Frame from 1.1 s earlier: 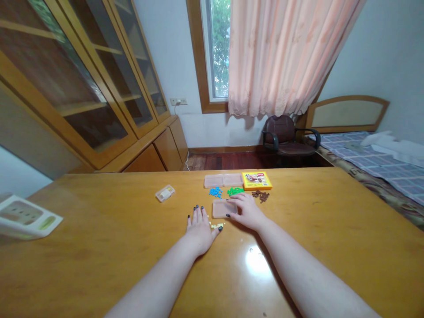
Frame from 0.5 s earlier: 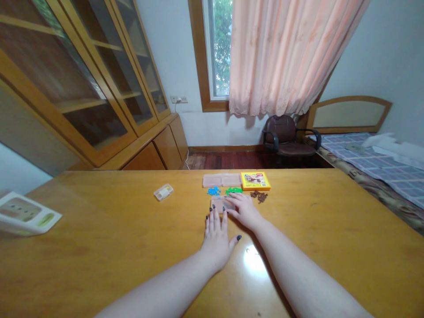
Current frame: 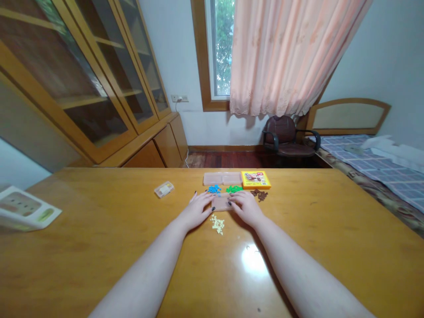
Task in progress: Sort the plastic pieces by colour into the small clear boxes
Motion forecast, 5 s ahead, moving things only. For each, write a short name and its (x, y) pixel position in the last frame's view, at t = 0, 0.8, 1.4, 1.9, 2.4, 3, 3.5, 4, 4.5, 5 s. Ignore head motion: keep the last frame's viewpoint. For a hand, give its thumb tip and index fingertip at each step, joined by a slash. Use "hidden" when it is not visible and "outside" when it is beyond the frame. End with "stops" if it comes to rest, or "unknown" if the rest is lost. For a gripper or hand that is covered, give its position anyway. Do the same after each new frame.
left hand: (212, 208)/(216, 197) (214, 209)/(215, 191) (217, 207)/(212, 188) (221, 212)/(218, 192) (220, 213)/(219, 193) (218, 213)/(222, 198) (218, 209)/(221, 200) (219, 209)/(221, 199) (220, 209)/(216, 192) (224, 206)/(220, 194)
right hand: (231, 202)/(228, 201) (228, 211)/(227, 194) (228, 210)/(226, 192) (229, 211)/(224, 197) (230, 213)/(225, 201) (228, 211)/(222, 206) (227, 208)/(224, 208) (228, 206)/(227, 207) (228, 207)/(229, 202) (230, 205)/(230, 200)

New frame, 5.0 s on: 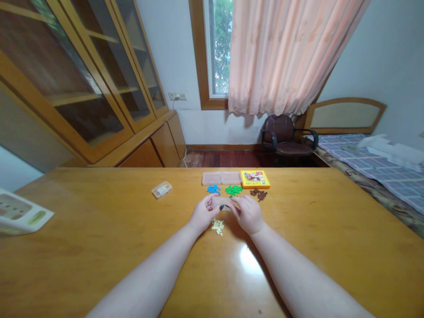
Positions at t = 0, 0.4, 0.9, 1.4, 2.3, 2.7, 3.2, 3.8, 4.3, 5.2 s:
left hand: (224, 207)/(219, 195) (224, 209)/(219, 191) (218, 206)/(213, 187) (221, 216)/(209, 183) (220, 215)/(214, 185) (220, 212)/(213, 185) (217, 210)/(213, 185) (216, 211)/(215, 190) (216, 212)/(213, 192) (213, 205)/(216, 205)
right hand: (230, 205)/(229, 200) (232, 202)/(234, 195) (236, 201)/(232, 194) (232, 206)/(235, 183) (225, 213)/(233, 183) (225, 209)/(233, 182) (225, 209)/(234, 183) (225, 211)/(230, 185) (225, 212)/(229, 187) (227, 206)/(227, 191)

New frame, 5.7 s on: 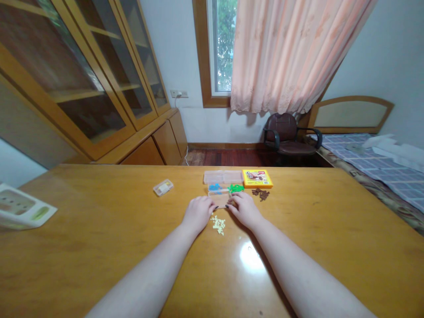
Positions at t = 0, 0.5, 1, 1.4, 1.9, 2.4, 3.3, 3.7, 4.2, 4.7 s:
left hand: (215, 206)/(212, 208) (213, 204)/(213, 204) (232, 244)/(224, 216) (231, 228)/(234, 209) (212, 204)/(212, 200) (212, 206)/(214, 208) (212, 212)/(213, 215) (213, 211)/(212, 214) (213, 202)/(214, 200) (214, 218)/(212, 217)
right hand: (229, 205)/(229, 203) (229, 204)/(228, 201) (231, 201)/(230, 196) (232, 200)/(230, 196) (233, 200)/(230, 198) (230, 203)/(231, 207) (228, 208)/(229, 214) (227, 212)/(229, 216) (231, 222)/(230, 220) (230, 221)/(230, 221)

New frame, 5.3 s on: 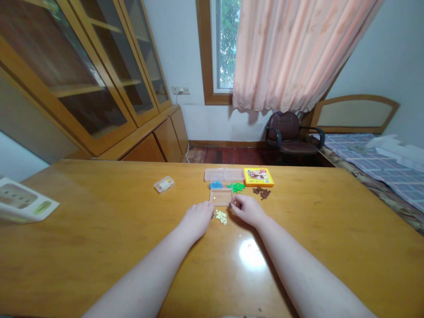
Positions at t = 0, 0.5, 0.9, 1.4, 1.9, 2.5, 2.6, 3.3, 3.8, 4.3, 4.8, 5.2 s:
pale yellow plastic piece: (232, 202) (245, 188) (252, 198) (261, 210) (261, 210) (259, 209) (259, 209) (256, 207) (232, 195) hidden hidden hidden
pale yellow plastic piece: hidden (210, 216) (209, 217) hidden hidden hidden hidden (216, 201) stops
left hand: (211, 212)/(211, 214) (208, 212)/(209, 213) (204, 211)/(204, 213) (207, 217)/(207, 217) (209, 215)/(208, 217) (209, 212)/(209, 215) (209, 212)/(209, 214) (211, 202)/(214, 200) (213, 214)/(212, 213) (213, 213)/(211, 216) (214, 206)/(214, 206) (215, 213)/(214, 214)
right hand: (233, 206)/(234, 208) (245, 190)/(243, 196) (271, 182)/(263, 186) (278, 181)/(272, 186) (265, 209)/(263, 209) (260, 208)/(259, 210) (261, 208)/(260, 209) (258, 209)/(256, 211) (235, 197)/(231, 196) (231, 210)/(229, 212) (229, 217)/(227, 217) (229, 217)/(228, 218)

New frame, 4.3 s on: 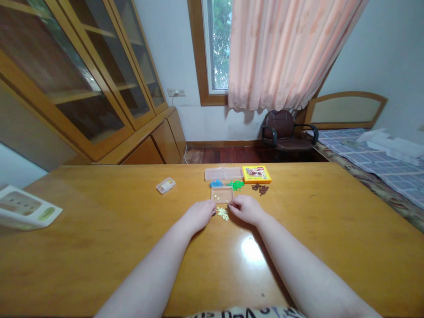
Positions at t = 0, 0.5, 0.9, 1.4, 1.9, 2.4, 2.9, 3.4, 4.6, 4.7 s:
pale yellow plastic piece: hidden hidden hidden (227, 209) (224, 205) (227, 204) (230, 196) hidden hidden hidden
left hand: (215, 210)/(213, 213) (215, 204)/(215, 204) (217, 210)/(216, 212) (217, 208)/(215, 210) (215, 200)/(215, 201) (216, 205)/(217, 205) (217, 209)/(217, 209) (214, 200)/(215, 199) (217, 210)/(218, 211) (217, 211)/(218, 211)
right hand: (231, 207)/(230, 209) (230, 213)/(228, 214) (231, 213)/(230, 214) (230, 210)/(230, 212) (228, 208)/(225, 209) (229, 207)/(230, 210) (232, 198)/(230, 196) (229, 211)/(228, 213) (228, 211)/(225, 211) (228, 211)/(224, 211)

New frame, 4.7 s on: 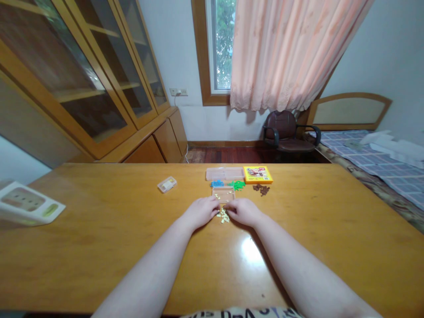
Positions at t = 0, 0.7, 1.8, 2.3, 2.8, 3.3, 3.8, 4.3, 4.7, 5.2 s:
pale yellow plastic piece: hidden (225, 210) (231, 193) (230, 194) (233, 196) stops
left hand: (218, 210)/(218, 211) (215, 198)/(217, 197) (228, 216)/(227, 218) (223, 207)/(223, 207) (219, 204)/(219, 204) (218, 212)/(221, 214) (217, 211)/(220, 213) (218, 210)/(220, 212) stops
right hand: (229, 211)/(225, 211) (228, 212)/(225, 213) (234, 197)/(230, 195) (233, 198)/(229, 197) (228, 212)/(225, 214) (230, 212)/(229, 215) (230, 215)/(229, 216) (230, 214)/(228, 216) (234, 198)/(230, 196) (226, 211)/(222, 212)

